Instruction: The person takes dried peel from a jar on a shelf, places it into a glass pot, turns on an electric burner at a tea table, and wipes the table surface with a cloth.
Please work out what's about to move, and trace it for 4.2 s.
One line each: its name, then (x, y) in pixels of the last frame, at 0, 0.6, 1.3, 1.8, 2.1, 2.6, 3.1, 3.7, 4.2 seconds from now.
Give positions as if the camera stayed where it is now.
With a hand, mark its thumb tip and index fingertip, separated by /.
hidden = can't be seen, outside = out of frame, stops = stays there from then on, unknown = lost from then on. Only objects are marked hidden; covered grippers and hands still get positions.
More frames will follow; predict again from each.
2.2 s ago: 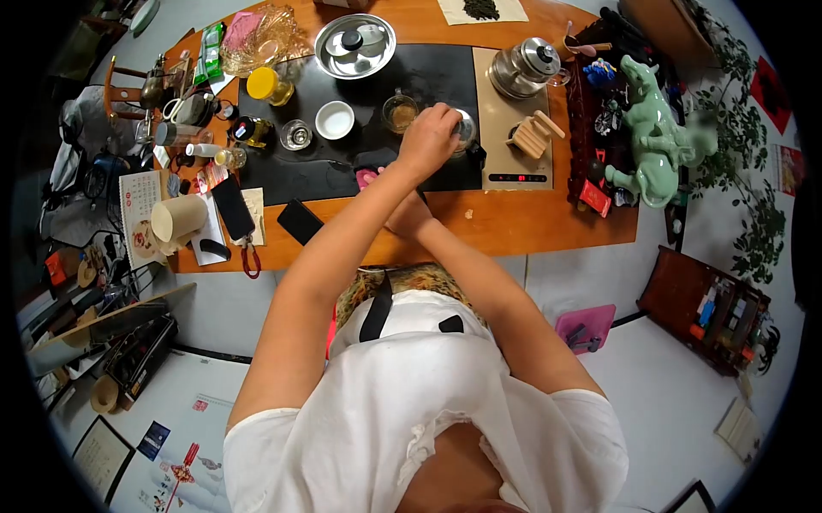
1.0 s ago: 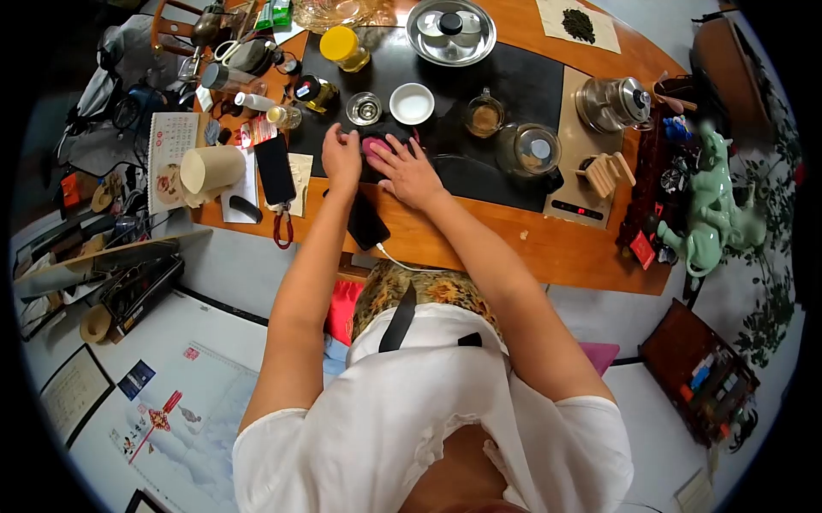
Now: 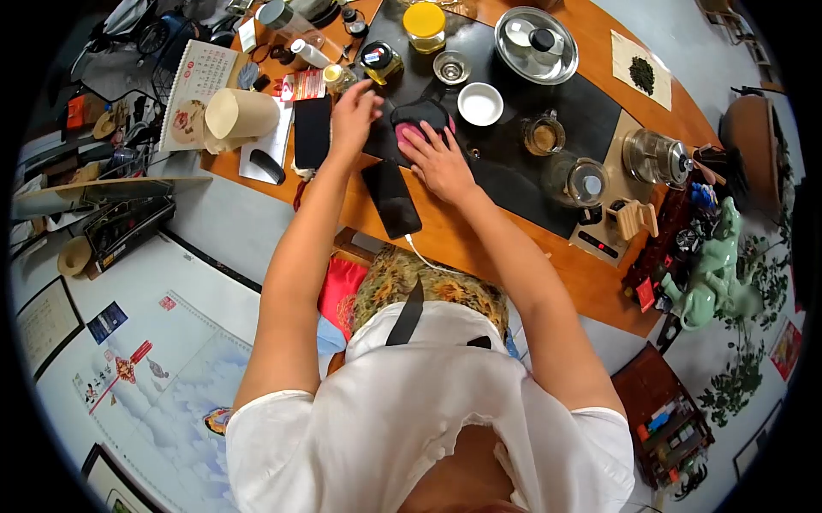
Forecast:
pink and dark gray cloth: (421, 124) (440, 155) (438, 180) (535, 234) (559, 278) (641, 327) (646, 335) (643, 336) (639, 344)
left hand: (372, 93)/(372, 81) (361, 213)/(356, 207) (369, 228)/(366, 221) (378, 220)/(374, 210) (432, 227)/(432, 217) (584, 282)/(584, 277) (610, 327)/(624, 318) (616, 335)/(638, 325) (619, 346)/(639, 326)
right hand: (414, 169)/(403, 145) (445, 196)/(427, 179) (450, 221)/(428, 206) (528, 269)/(519, 249) (549, 312)/(544, 295) (625, 335)/(634, 323) (631, 333)/(646, 323) (644, 335)/(655, 324) (644, 339)/(653, 328)

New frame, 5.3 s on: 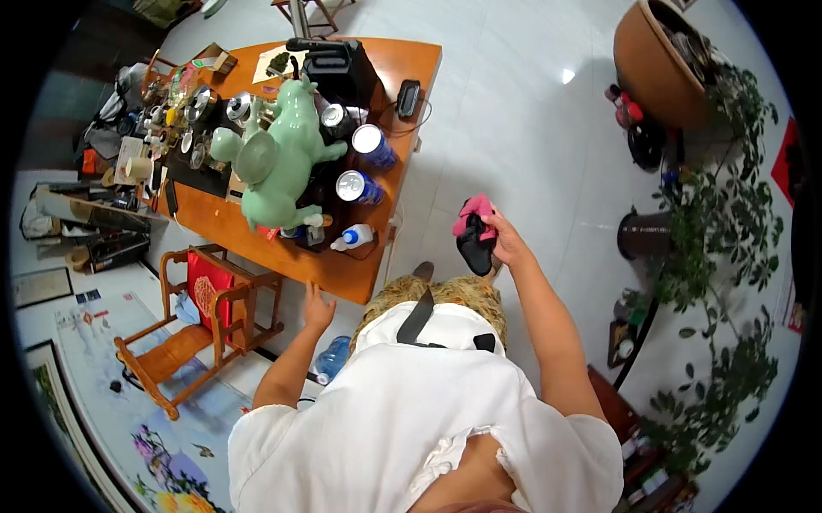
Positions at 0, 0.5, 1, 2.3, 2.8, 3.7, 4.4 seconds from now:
pink and dark gray cloth: (475, 231) (508, 93) (397, 44) (333, 58) (348, 30) (359, 2) (358, 1)
beige paper with tea leaves: (279, 63) (279, 63) (279, 63) (279, 63) (279, 63) (305, 61) (303, 52)
left hand: (335, 300)/(315, 284) (414, 250)/(407, 239) (426, 110)/(421, 105) (424, 25)/(417, 32) (320, 26)/(308, 31) (331, 51)/(328, 54) (311, 29)/(303, 39)
right hand: (482, 217)/(475, 200) (503, 89)/(496, 66) (409, 59)/(395, 50) (355, 60)/(339, 68) (367, 35)/(357, 40) outside/(353, 6) outside/(351, 6)

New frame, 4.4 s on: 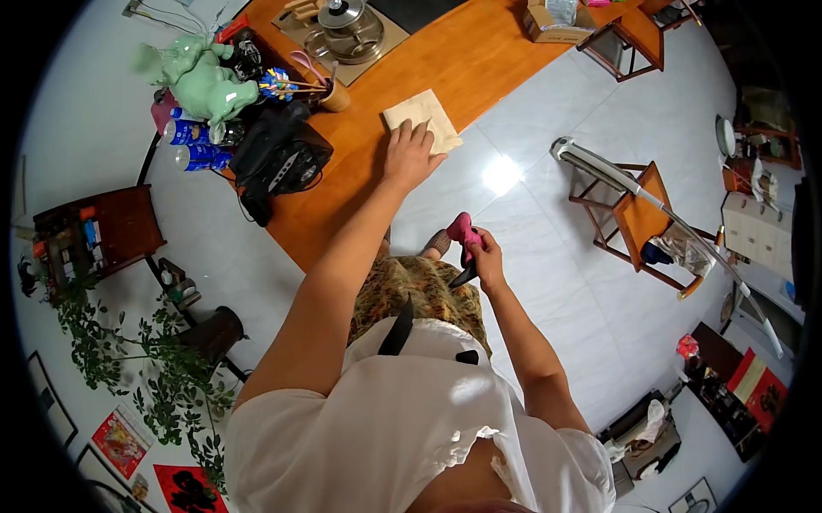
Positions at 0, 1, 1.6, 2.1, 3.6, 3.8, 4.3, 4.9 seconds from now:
pink and dark gray cloth: (465, 244) (457, 161) (400, 102) (425, 88) (436, 33) outside (439, 4) (464, 51)
beige paper with tea leaves: (423, 124) (366, 182) (362, 185) stops
left hand: (442, 154)/(429, 134) (368, 210)/(369, 198) (369, 214)/(372, 196) (379, 223)/(366, 197) (446, 114)/(427, 87) (446, 104)/(426, 75) (446, 107)/(427, 78) (538, 33)/(527, 9)
right hand: (469, 243)/(468, 230) (460, 173)/(460, 154) (398, 128)/(386, 111) (426, 120)/(414, 105) (425, 61)/(417, 42) (427, 18)/(420, 4) (434, 33)/(426, 15) (479, 84)/(474, 61)

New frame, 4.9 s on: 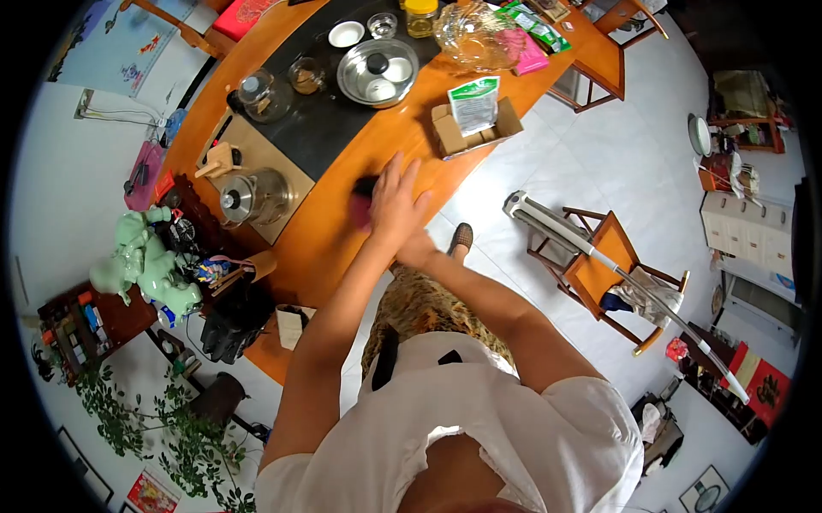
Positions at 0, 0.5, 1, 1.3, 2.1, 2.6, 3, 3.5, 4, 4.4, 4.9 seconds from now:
pink and dark gray cloth: (365, 203) (446, 194) (447, 178) (468, 129) (442, 102) (433, 120) (503, 116) (468, 131) (461, 108) (493, 111) (478, 118)
cardboard box with green and white pouch: (474, 122) (475, 118) (449, 113) (332, 210) (307, 236) stops
left hand: (429, 191)/(415, 160) (462, 157)/(461, 132) (448, 155)/(445, 148) (346, 251)/(338, 244) (338, 264)/(320, 258) (400, 237)/(381, 218) (412, 240)/(394, 213) (412, 246)/(393, 215) (412, 249)/(394, 214) (413, 250)/(395, 217) (450, 118)/(426, 113)
right hand: (383, 239)/(376, 212) (449, 210)/(428, 201) (449, 213)/(427, 205) (474, 162)/(460, 147) (445, 132)/(429, 115) (434, 160)/(421, 141) (508, 143)/(492, 130) (489, 106)/(479, 104) (452, 144)/(443, 117) (486, 138)/(487, 117) (476, 145)/(471, 116)

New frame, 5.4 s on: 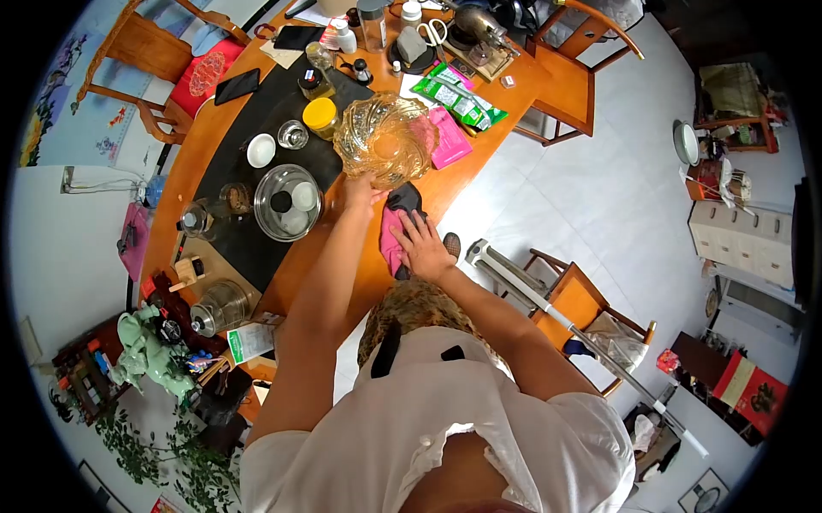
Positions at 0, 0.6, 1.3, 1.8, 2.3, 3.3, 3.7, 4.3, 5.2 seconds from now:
pink and dark gray cloth: (399, 227) (386, 152) (374, 134) (374, 168) (419, 232) (516, 113) (512, 120) (515, 118) (495, 140)
amber patterned glass bowl: (385, 140) (341, 276) (349, 283) (350, 239) (384, 170) (374, 165) (376, 158) stops
pink packet: (446, 139) (446, 139) (446, 139) (446, 139) (446, 139) (446, 139) (446, 139) (432, 136) (418, 144)
left hand: (374, 171)/(374, 169) (339, 316)/(329, 307) (350, 327)/(340, 318) (347, 285)/(337, 280) (373, 212)/(369, 206) (363, 200)/(364, 200) (379, 211)/(390, 211) (487, 171)/(482, 146) (466, 111)/(468, 105)
right hand: (399, 254)/(392, 226) (379, 167)/(379, 139) (369, 149)/(367, 126) (384, 220)/(374, 196) (430, 252)/(418, 236) (517, 113)/(524, 100) (504, 129)/(505, 115) (511, 130)/(510, 116) (494, 157)/(489, 142)

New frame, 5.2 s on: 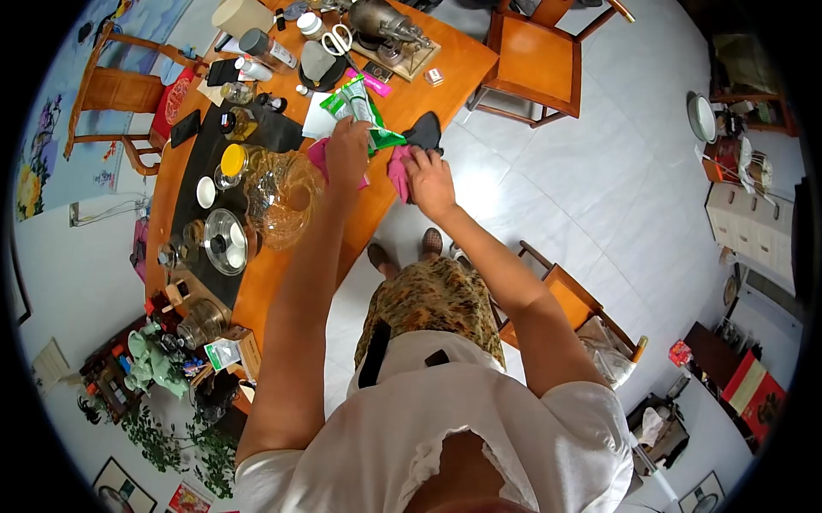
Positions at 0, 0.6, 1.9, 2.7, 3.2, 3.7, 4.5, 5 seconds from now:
pink and dark gray cloth: (412, 154) (391, 152) (470, 51) (450, 35) (408, 11) (445, 76) (452, 67) (436, 117)
small clear plastic case: (434, 76) (434, 76) (432, 77) (447, 96) (448, 124) (424, 154) (394, 177) (399, 166)
left hand: (364, 132)/(367, 124) (354, 130)/(359, 122) (431, 82)/(436, 65) (448, 98)/(442, 96) (453, 125)/(448, 123) (427, 154)/(421, 150) (393, 176)/(390, 175) (400, 165)/(392, 161)
right hand: (411, 175)/(405, 158) (396, 177)/(384, 166) (467, 53)/(465, 36) (461, 43)/(441, 34) (423, 20)/(400, 15) (458, 104)/(444, 87) (454, 69)/(448, 41) (434, 140)/(414, 114)

